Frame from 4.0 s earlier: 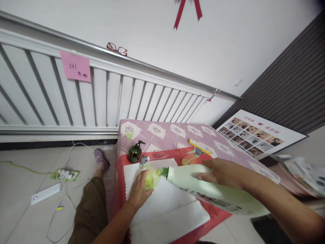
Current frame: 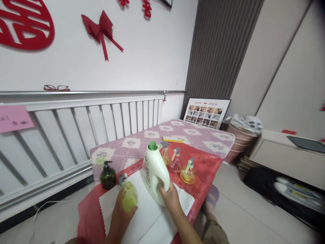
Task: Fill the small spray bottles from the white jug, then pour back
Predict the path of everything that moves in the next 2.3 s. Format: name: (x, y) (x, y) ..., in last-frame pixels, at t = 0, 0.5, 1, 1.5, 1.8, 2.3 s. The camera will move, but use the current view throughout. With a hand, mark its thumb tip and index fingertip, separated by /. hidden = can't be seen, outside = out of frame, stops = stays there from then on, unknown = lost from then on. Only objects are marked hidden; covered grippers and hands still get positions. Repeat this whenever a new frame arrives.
grey and green spray head: (123, 178) (123, 178) (123, 177) (123, 168) (129, 147) (134, 148)
right hand: (160, 183)/(162, 180) (139, 179)/(138, 175) (122, 173)/(122, 169) (122, 166)/(123, 163) (127, 150)/(127, 146) (127, 152)/(128, 149)

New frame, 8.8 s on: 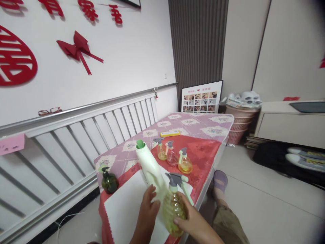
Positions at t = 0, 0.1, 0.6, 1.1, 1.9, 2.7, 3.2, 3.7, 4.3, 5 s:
white detergent jug: (151, 169) (151, 169) (145, 166) (137, 174) (139, 173) (136, 174) (139, 176) (137, 174) (138, 161) (134, 164)
ribbed yellow spray bottle: (175, 213) (180, 208) (188, 201) (166, 176) hidden (156, 163) stops
grey and green spray head: (176, 180) (184, 178) (195, 176) (167, 159) hidden (154, 150) stops
dark green bottle: (109, 183) (109, 183) (109, 183) (109, 183) (109, 183) (109, 183) (110, 178) (116, 184) (129, 202) (135, 205)
black pump head: (105, 170) (105, 170) (105, 170) (105, 170) (105, 170) (105, 170) (106, 168) (109, 173) (124, 191) (132, 192)
left hand: (156, 198)/(153, 185) (157, 187)/(152, 180) (156, 173)/(154, 173) (143, 184)/(142, 183) (144, 187)/(143, 185) (130, 199)/(129, 191) (114, 181)/(102, 174) (118, 186)/(107, 177) (132, 209)/(119, 196) (138, 212)/(124, 198)
right hand: (174, 220)/(169, 191) (178, 213)/(177, 187) (185, 203)/(187, 187) (162, 177)/(168, 165) unknown

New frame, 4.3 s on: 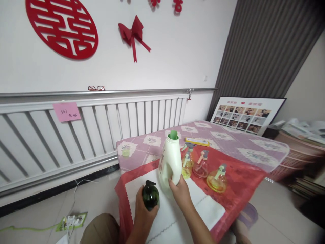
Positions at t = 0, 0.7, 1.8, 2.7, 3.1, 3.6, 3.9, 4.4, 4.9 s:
dark green bottle: (150, 197) (157, 202) (156, 201) (156, 201) (155, 201) (156, 203) stops
black pump head: (149, 184) (159, 189) (158, 190) (156, 188) (155, 188) (173, 180) (216, 186) (197, 199) (191, 209)
left hand: (154, 204)/(142, 187) (160, 211)/(148, 190) (157, 207)/(148, 192) (157, 207)/(148, 192) (157, 206)/(148, 192) (160, 210)/(147, 193) stops
right hand: (170, 177)/(170, 170) (173, 188)/(176, 182) (155, 194)/(161, 183) (155, 193)/(161, 180) (154, 193)/(160, 180) (168, 184)/(170, 177) (205, 183)/(210, 180) (197, 203)/(194, 191) (199, 212)/(189, 199)

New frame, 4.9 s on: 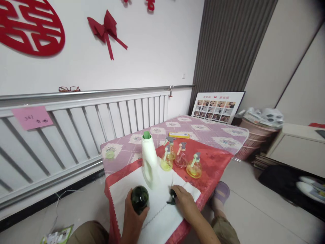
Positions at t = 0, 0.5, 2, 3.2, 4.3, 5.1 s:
white detergent jug: (149, 161) (149, 161) (174, 176) (172, 183) (168, 180) (167, 177)
dark green bottle: (140, 199) (131, 185) (137, 187) stops
left hand: (144, 204)/(130, 189) (135, 190)/(123, 177) (138, 197)/(131, 177) stops
right hand: (179, 197)/(170, 188) (171, 189)/(169, 180) (171, 160)/(174, 161) (156, 166)/(168, 169) (150, 164)/(162, 166) (147, 162)/(161, 164)

